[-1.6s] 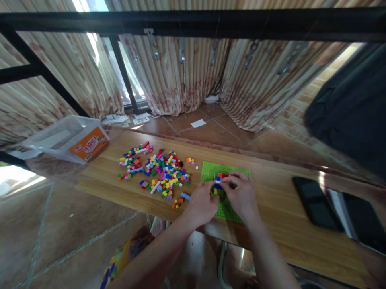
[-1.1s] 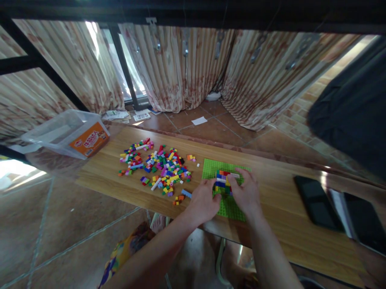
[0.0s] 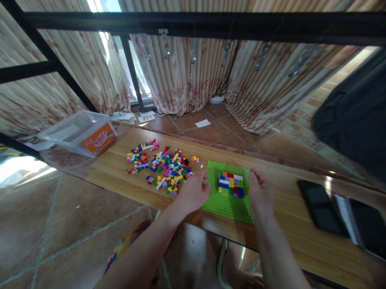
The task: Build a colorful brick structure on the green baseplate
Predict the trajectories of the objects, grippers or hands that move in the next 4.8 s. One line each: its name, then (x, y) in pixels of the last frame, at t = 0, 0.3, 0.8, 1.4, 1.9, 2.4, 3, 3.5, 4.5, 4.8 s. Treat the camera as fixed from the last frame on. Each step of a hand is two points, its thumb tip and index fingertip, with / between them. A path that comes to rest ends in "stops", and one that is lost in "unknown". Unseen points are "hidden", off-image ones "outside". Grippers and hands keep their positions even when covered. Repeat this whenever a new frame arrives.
small black brick: (186, 162) (186, 162) (186, 162) (187, 162) (204, 166) (222, 193) (241, 183) (237, 184) stops
left hand: (207, 183)/(209, 172) (180, 163)/(183, 155) (165, 166)/(170, 163) (187, 163)/(188, 161) (203, 170)/(207, 168) (223, 194)/(221, 193) (222, 188)/(223, 186) (220, 188)/(223, 187) stops
right hand: (250, 173)/(248, 169) (230, 176)/(228, 172) (195, 196)/(191, 192) (198, 190)/(194, 190) (219, 184)/(215, 179) (224, 198)/(218, 192) (244, 185)/(241, 182) (239, 184)/(236, 182) stops

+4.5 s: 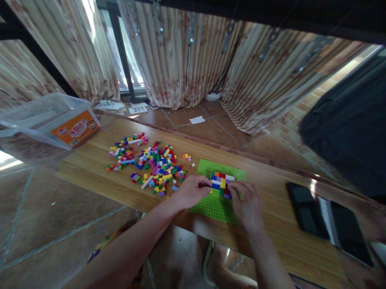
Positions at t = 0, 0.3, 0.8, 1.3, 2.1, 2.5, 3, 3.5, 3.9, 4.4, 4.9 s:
small black brick: (228, 185) (228, 185) (227, 185) (228, 182) (227, 189) (228, 186) (227, 185) (226, 185) (226, 184) (225, 184) (219, 184)

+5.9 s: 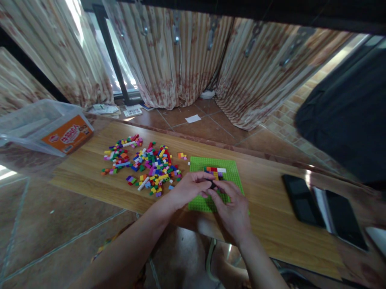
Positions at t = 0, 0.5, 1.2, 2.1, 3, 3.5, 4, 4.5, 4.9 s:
small black brick: (212, 185) (215, 183) (221, 178) stops
long yellow brick: hidden hidden hidden hidden hidden hidden (162, 178) (167, 173) (201, 177)
left hand: (214, 185)/(217, 180) (216, 184)/(218, 181) (203, 182)/(207, 175) (202, 182)/(208, 174) (200, 181)/(207, 170) (171, 168)/(178, 161) (161, 178)/(164, 176) (165, 173)/(165, 175) (197, 179)/(200, 180)
right hand: (211, 191)/(212, 183) (219, 188)/(218, 183) (225, 181)/(223, 179) (226, 177)/(227, 171) (228, 179)/(227, 175) (236, 178)/(235, 175) (229, 178)/(229, 176) (233, 177)/(231, 175) (235, 177)/(231, 175)

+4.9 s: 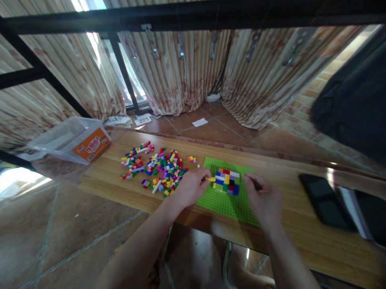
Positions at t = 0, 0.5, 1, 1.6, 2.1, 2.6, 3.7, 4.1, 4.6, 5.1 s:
long yellow brick: (211, 179) (221, 179) stops
long light blue brick: (184, 191) (184, 191) (184, 191) (184, 191) (184, 191) hidden (198, 180) (218, 185) (222, 182) (224, 182)
left hand: (208, 181)/(210, 181) (217, 179)/(219, 182) (219, 179)/(222, 181) (218, 179)/(219, 171) (218, 177)/(218, 172) (211, 172)/(213, 169) (193, 171)/(196, 170) (210, 183)/(214, 185) (215, 181)/(218, 183) (214, 178)/(218, 182)
right hand: (246, 178)/(242, 176) (245, 178)/(240, 177) (235, 179)/(232, 176) (228, 176)/(232, 175) (227, 176)/(232, 174) (235, 174)/(236, 173) (204, 185)/(199, 184) (221, 189)/(218, 185) (227, 183)/(224, 182) (239, 180)/(238, 181)

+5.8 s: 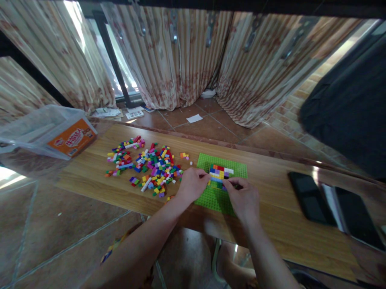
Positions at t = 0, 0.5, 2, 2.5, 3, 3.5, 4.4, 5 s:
small dark blue brick: hidden hidden hidden hidden hidden hidden (188, 178) (237, 180)
left hand: (209, 175)/(210, 182) (203, 170)/(203, 181) (146, 157)/(151, 160) (149, 172)/(154, 168) (153, 169)/(158, 166) (156, 166)/(160, 167) (187, 179)/(186, 181) (191, 179)/(193, 180)
right hand: (225, 179)/(226, 183) (237, 175)/(237, 178) (179, 189)/(186, 185) (175, 186)/(177, 185) (177, 186)/(177, 186) (180, 181)/(179, 180) (188, 180)/(187, 180) (239, 181)/(236, 179)

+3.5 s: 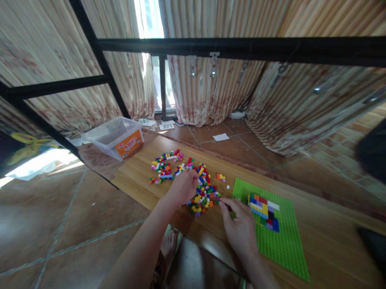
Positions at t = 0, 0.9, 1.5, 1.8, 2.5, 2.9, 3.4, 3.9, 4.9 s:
small dark blue brick: hidden (233, 203) (287, 218) (244, 215) hidden hidden hidden hidden hidden
small lilac brick: hidden (231, 201) (233, 202) (234, 202) (238, 205) (242, 205) (234, 198) (254, 210) (277, 219)
left hand: (196, 181)/(199, 183) (234, 204)/(231, 206) (234, 204)/(235, 206) (235, 206)/(237, 203) (242, 211)/(241, 209) (250, 211)/(245, 208) (241, 201)/(238, 197) (254, 214)/(254, 211) (249, 216)/(256, 202)
right hand: (222, 204)/(218, 201) (234, 205)/(230, 204) (292, 221)/(286, 217) (249, 218)/(244, 214) (243, 207)/(238, 206) (245, 209)/(240, 209) (228, 205)/(223, 205) (261, 216)/(254, 211) (278, 216)/(278, 217)

